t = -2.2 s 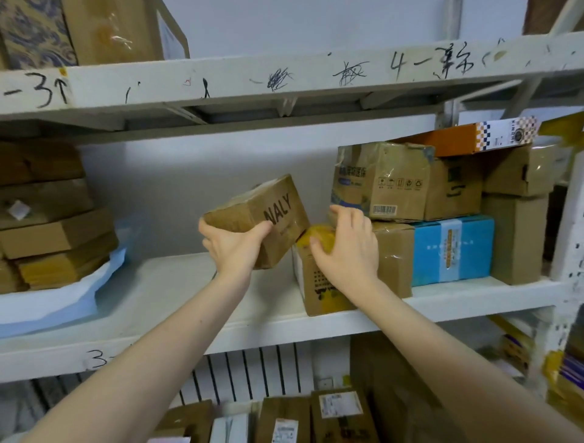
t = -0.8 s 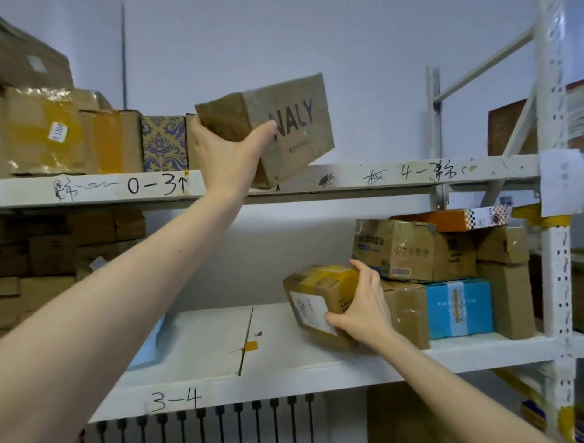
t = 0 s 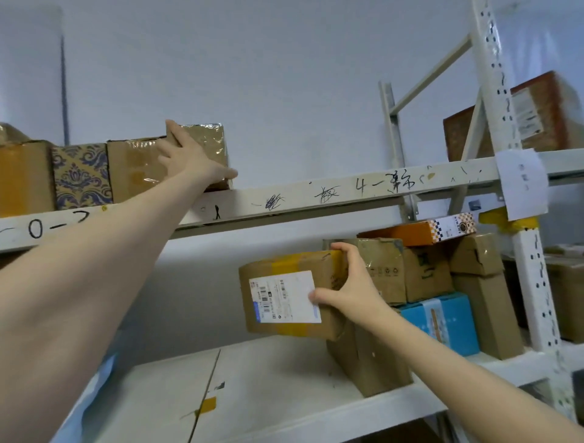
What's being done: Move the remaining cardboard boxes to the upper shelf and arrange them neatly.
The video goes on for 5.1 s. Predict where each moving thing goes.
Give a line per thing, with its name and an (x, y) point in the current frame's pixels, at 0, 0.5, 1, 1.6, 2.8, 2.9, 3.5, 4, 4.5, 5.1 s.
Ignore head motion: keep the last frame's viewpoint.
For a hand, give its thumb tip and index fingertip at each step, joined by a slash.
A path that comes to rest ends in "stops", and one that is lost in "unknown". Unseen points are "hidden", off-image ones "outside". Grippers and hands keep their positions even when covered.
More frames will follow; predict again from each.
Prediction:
NALY cardboard box: (201, 155) (211, 163) (201, 161) stops
yellow-taped cardboard box: (293, 295) (298, 284) (300, 234) (288, 135) (254, 157) stops
glossy taped box with Chinese print: (379, 267) (379, 267) (379, 267) (379, 267) (379, 267) (379, 267) (367, 270) (362, 268) (353, 270) (320, 261)
left hand: (237, 172)/(164, 124) (229, 162)/(203, 152) (189, 148)/(191, 162) (199, 176)/(202, 171) (262, 196)/(265, 191) (284, 218)/(287, 214) (351, 278)/(337, 258) (343, 294)/(332, 274) (330, 289)/(314, 270) (344, 262)/(301, 269)
right hand: (305, 294)/(329, 243) (337, 262)/(333, 268) (347, 228)/(352, 198) (281, 130)/(344, 104) (287, 184)/(282, 157) (299, 202)/(297, 176) (388, 256)/(401, 230) (349, 274)/(405, 246) (345, 280)/(398, 243) (321, 294)/(344, 252)

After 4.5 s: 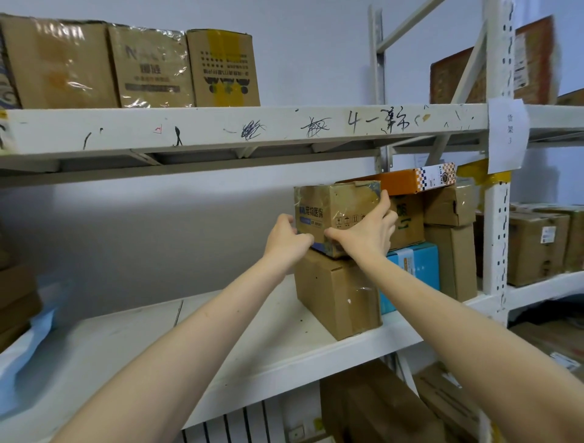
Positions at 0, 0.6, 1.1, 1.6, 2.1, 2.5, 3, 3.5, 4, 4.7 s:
glossy taped box with Chinese print: (336, 217) (321, 203) (340, 231) (349, 243) (442, 194) (534, 91) outside outside outside (302, 67)
plain brown box with clear tape: (338, 292) (338, 292) (338, 292) (342, 286) (342, 286) (353, 280) (409, 207) outside (539, 5) (373, 52)
left hand: (310, 236)/(292, 216) (331, 207)/(280, 214) (332, 221)/(253, 227) (338, 241)/(254, 218) (389, 190)/(278, 145) (407, 28)/(350, 85) outside outside outside (284, 86)/(261, 28)
right hand: (326, 227)/(383, 190) (301, 242)/(330, 196) (339, 249)/(324, 219) (331, 289)/(372, 242) (328, 303)/(367, 250) (351, 279)/(375, 229) (445, 193)/(434, 124) outside outside (372, 36)/outside

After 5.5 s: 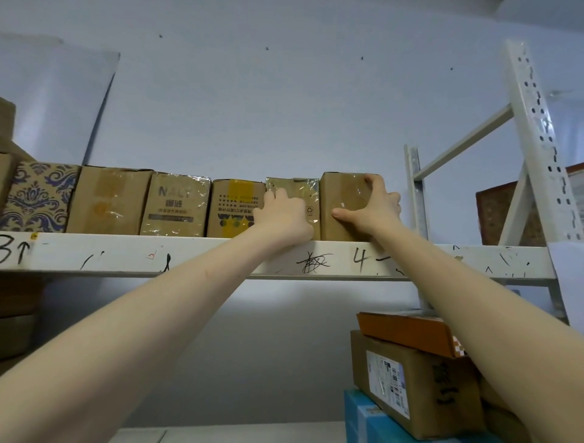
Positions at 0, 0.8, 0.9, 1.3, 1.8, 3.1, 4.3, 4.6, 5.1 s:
orange checkered flat box: (411, 332) (411, 332) (411, 332) (431, 327) (344, 354) outside stops
cardboard box with green lettering: (415, 385) (415, 385) (415, 385) (415, 385) (415, 385) (373, 393) outside outside outside
small slim box with white label: (518, 381) (518, 381) (518, 381) (518, 381) (518, 381) (518, 381) (389, 342) (328, 392) (331, 388)
tall narrow plain cardboard box: (506, 425) (506, 425) (506, 425) (506, 425) (506, 425) (506, 425) (506, 425) (506, 425) outside
left hand: (297, 224)/(298, 213) (378, 262)/(384, 255) (392, 291)/(395, 285) (401, 370)/(404, 363) (357, 350)/(361, 357) (325, 379)/(322, 406) (319, 397)/(300, 432) (292, 354)/(289, 366) (398, 363)/(399, 365)
right hand: (332, 208)/(366, 176) (399, 259)/(397, 247) (416, 274)/(411, 272) (458, 361)/(454, 305) (383, 390)/(362, 345) (359, 396)/(391, 343) (427, 371)/(421, 320) (356, 437)/(327, 369) (501, 435)/(547, 384)

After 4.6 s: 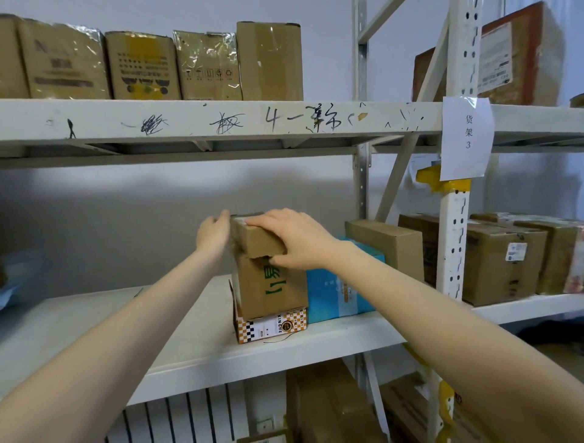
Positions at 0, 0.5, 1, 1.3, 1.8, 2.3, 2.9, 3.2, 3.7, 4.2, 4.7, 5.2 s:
tall narrow plain cardboard box: (391, 254) (394, 267) (452, 209) (534, 213) outside outside (367, 41) (330, 50) (351, 50) stops
bright blue box: (343, 288) (343, 288) (343, 288) (343, 288) (343, 288) (343, 288) (343, 288) (343, 288) (343, 288) (343, 288) (345, 277) (357, 285)
left hand: (222, 210)/(225, 222) (303, 205)/(305, 207) (376, 207)/(378, 188) (430, 238)/(427, 185) (580, 111)/(546, 60) (465, 17)/outside (294, 79)/(288, 60) (296, 86)/(293, 70) (336, 82)/(336, 66) (361, 207)/(353, 190) (347, 249)/(323, 235) (326, 257)/(317, 263)
right hand: (270, 255)/(248, 215) (378, 249)/(417, 214) (400, 215)/(426, 173) (433, 237)/(446, 183) (525, 168)/(537, 124) (508, 42)/(541, 31) (346, 65)/(383, 50) (306, 68)/(334, 64) (344, 73)/(348, 52) (367, 202)/(368, 192) (359, 255)/(354, 247) (384, 248)/(391, 247)

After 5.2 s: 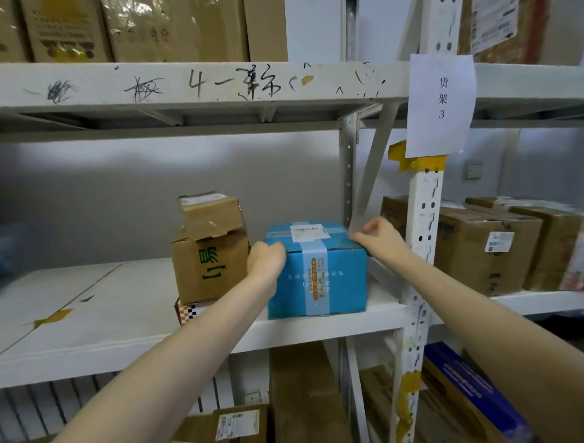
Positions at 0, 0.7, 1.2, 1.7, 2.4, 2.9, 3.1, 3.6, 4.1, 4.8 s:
bright blue box: (316, 271) (346, 277) (444, 209) outside outside (355, 2) (351, 10) (344, 21) stops
left hand: (276, 241)/(270, 247) (326, 262)/(302, 256) (404, 93)/(415, 128) unknown
right hand: (345, 233)/(356, 232) (401, 263)/(379, 271) outside/(484, 224) outside outside outside/(405, 18) (391, 6)/(422, 0) (393, 46)/(392, 44) (338, 48)/(334, 28) (231, 231)/(213, 196)

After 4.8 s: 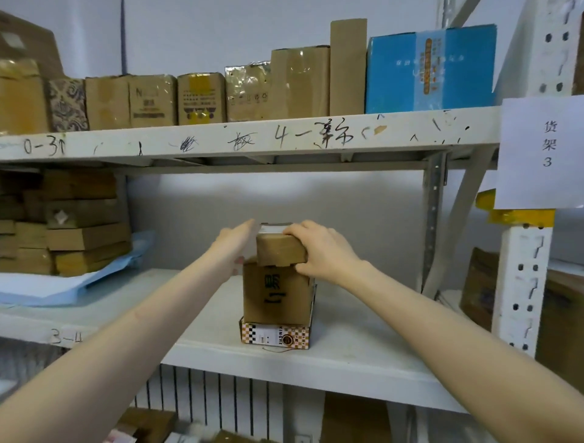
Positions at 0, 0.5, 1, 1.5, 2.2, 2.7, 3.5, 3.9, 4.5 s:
cardboard box with green lettering: (277, 292) (277, 292) (264, 285) (268, 282) (263, 259) (290, 225) outside outside outside
small slim box with white label: (278, 245) (209, 245) (224, 307) stops
left hand: (255, 220)/(237, 233) (208, 238)/(210, 244) (221, 297)/(219, 308) (239, 297)/(252, 293) (234, 251)/(249, 245) (302, 192)/(303, 166) (327, 1)/outside (329, 70)/(332, 60) (345, 66)/(346, 52)
right hand: (294, 263)/(282, 229) (240, 260)/(284, 229) (259, 272)/(299, 253) (265, 306)/(273, 251) (267, 304)/(288, 224) (353, 224)/(368, 160) outside outside (399, 8)/outside

